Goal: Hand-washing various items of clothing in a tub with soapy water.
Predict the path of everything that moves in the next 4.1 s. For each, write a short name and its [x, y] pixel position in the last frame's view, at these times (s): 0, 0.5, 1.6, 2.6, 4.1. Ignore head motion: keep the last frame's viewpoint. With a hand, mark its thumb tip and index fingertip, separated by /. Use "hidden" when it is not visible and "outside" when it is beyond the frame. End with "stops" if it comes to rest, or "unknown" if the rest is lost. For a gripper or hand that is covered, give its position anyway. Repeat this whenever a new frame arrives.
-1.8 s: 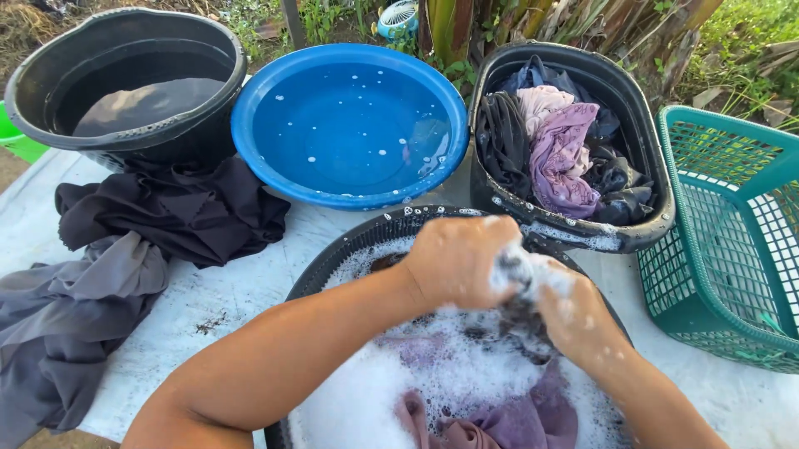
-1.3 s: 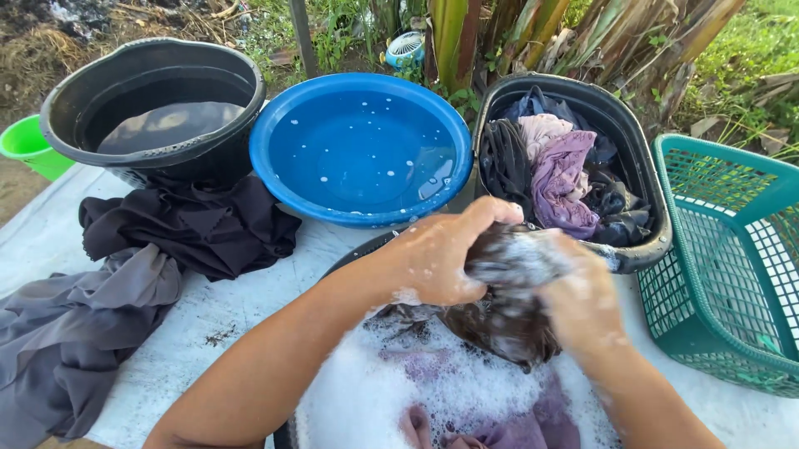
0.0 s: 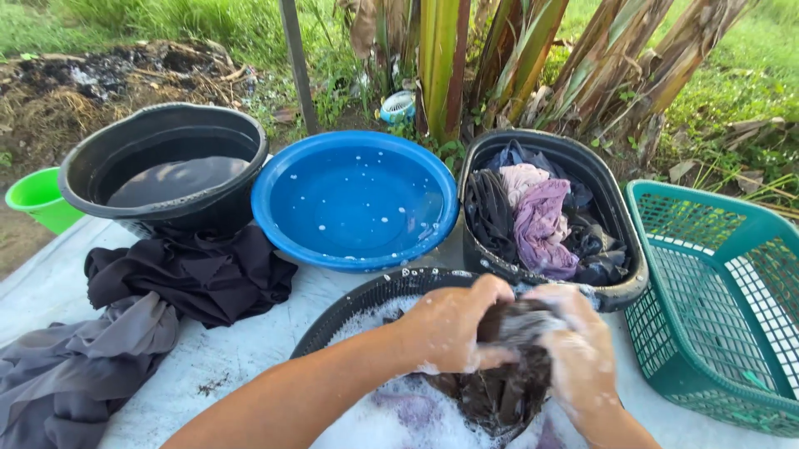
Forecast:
brown garment: [506, 362] [505, 360] [516, 407] [529, 378] [512, 399]
left hand: [508, 355]/[505, 294] [532, 405]/[530, 393] [554, 406]/[536, 379] [546, 404]/[546, 359] [525, 341]/[536, 331]
right hand: [540, 340]/[525, 299] [516, 300]/[500, 310] [513, 301]/[500, 310] [529, 286]/[514, 295] [512, 316]/[499, 322]

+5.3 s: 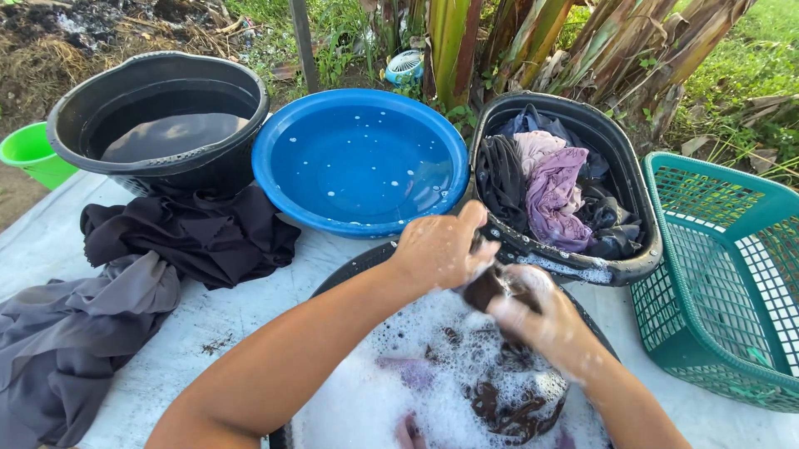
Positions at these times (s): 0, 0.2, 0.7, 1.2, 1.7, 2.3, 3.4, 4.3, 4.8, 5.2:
brown garment: [506, 337] [502, 361] [500, 377] [508, 300] [493, 337] [512, 295] [506, 280] [505, 322] [486, 325] [513, 331]
left hand: [496, 251]/[475, 229] [460, 334]/[481, 308] [462, 328]/[472, 318] [457, 233]/[471, 199] [488, 241]/[465, 239] [469, 223]/[471, 198] [461, 214]/[455, 189] [516, 288]/[514, 276] [563, 365]/[554, 330] [521, 298]/[517, 254]
right hand: [500, 301]/[501, 276] [491, 342]/[499, 316] [507, 328]/[494, 320] [518, 295]/[504, 268] [496, 296]/[478, 298] [513, 281]/[503, 265] [524, 287]/[498, 269] [521, 314]/[525, 286] [548, 292]/[523, 282] [525, 293]/[511, 286]

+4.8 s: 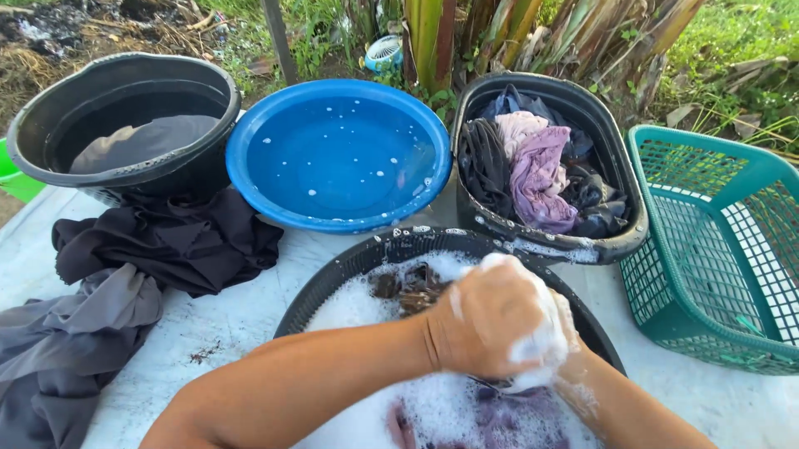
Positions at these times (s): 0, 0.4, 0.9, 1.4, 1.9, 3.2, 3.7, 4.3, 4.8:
brown garment: [468, 318] [495, 321] [506, 309] [507, 310] [471, 248] [466, 302] [490, 298] [482, 308] [500, 290]
left hand: [543, 353]/[533, 319] [499, 289]/[494, 244] [504, 295]/[505, 273] [490, 272]/[497, 219] [449, 207]/[440, 175] [520, 340]/[565, 309] [485, 266]/[499, 226] [491, 321]/[498, 289] [507, 297]/[513, 272]
right hand: [530, 280]/[505, 272] [506, 283]/[494, 276] [546, 246]/[502, 253] [517, 280]/[508, 295] [524, 264]/[506, 241] [550, 232]/[505, 242] [516, 254]/[492, 263] [523, 278]/[517, 293] [525, 256]/[511, 265]

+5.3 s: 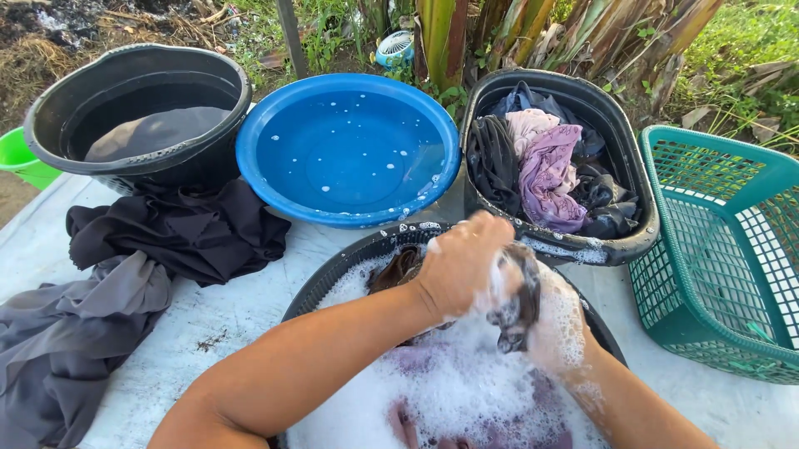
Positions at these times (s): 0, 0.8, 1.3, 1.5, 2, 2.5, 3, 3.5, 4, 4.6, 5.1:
brown garment: [506, 293] [503, 282] [480, 303] [464, 298] [530, 289] [481, 317] [533, 299] [507, 341] [525, 315] [505, 332] [517, 302]
left hand: [522, 278]/[515, 247] [509, 324]/[525, 237] [523, 305]/[524, 270] [486, 231]/[464, 222] [485, 296]/[502, 249] [492, 248]/[481, 240] [469, 299]/[493, 251] [508, 301]/[507, 258] [465, 306]/[492, 255] [514, 276]/[501, 262] [514, 296]/[499, 223]
right hand: [520, 268]/[501, 274] [517, 279]/[515, 251] [518, 276]/[502, 262] [531, 274]/[520, 271] [593, 241]/[557, 251] [515, 296]/[502, 275] [540, 272]/[549, 246] [487, 316]/[493, 281] [549, 281]/[530, 248] [517, 282]/[502, 277] [541, 277]/[527, 243]

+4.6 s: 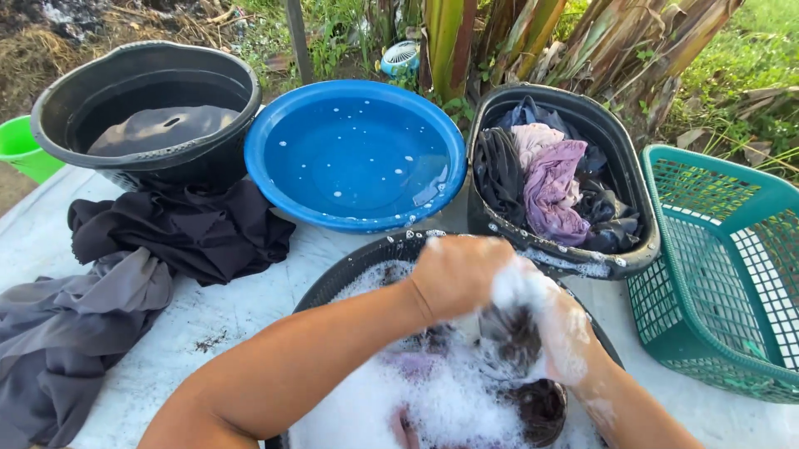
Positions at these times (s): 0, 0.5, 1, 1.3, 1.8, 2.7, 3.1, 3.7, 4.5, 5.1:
brown garment: [512, 339] [526, 310] [511, 348] [507, 322] [546, 322] [509, 338] [539, 297] [493, 314] [531, 279] [528, 306]
left hand: [523, 284]/[510, 269] [524, 304]/[510, 231] [534, 338]/[542, 320] [519, 269]/[493, 252] [496, 331]/[502, 284] [539, 290]/[516, 265] [499, 273]/[499, 254] [494, 199]/[469, 212] [506, 331]/[536, 222] [477, 288]/[490, 244]
right hand: [523, 290]/[507, 284] [549, 286]/[534, 251] [513, 284]/[503, 283] [523, 307]/[527, 270] [634, 273]/[593, 263] [508, 317]/[504, 270] [610, 246]/[569, 239] [489, 343]/[495, 312] [601, 221]/[579, 213] [626, 312]/[626, 287]

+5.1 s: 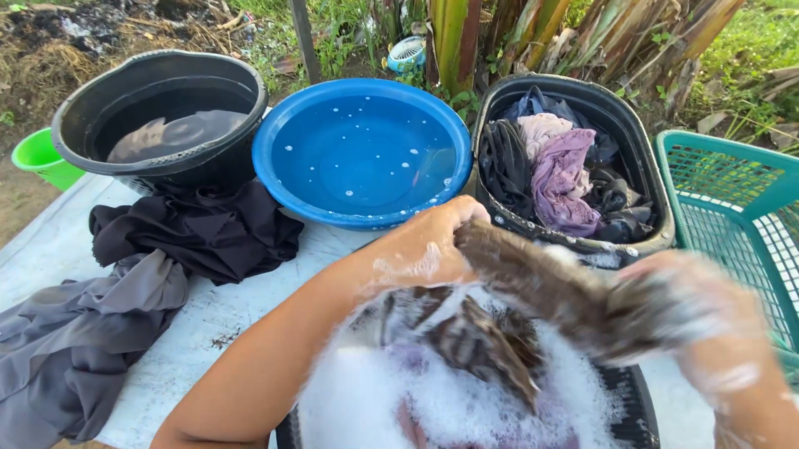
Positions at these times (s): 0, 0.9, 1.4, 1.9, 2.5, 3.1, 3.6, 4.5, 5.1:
brown garment: [531, 299] [516, 291] [529, 350] [496, 300] [551, 234] [542, 263] [524, 182] [553, 209] [580, 182]
left hand: [478, 281]/[491, 237] [511, 290]/[528, 206] [505, 297]/[553, 309] [473, 301]/[478, 277] [547, 344]/[527, 245] [528, 303]/[543, 274] [511, 266]/[509, 217] [517, 255]/[535, 231] [518, 309]/[517, 232]
right hand: [631, 305]/[631, 279] [467, 293]/[468, 247] [490, 307]/[474, 278] [493, 304]/[494, 272] [525, 252]/[538, 229] [502, 301]/[524, 253] [506, 264]/[480, 276] [492, 314]/[493, 311] [573, 255]/[560, 224]

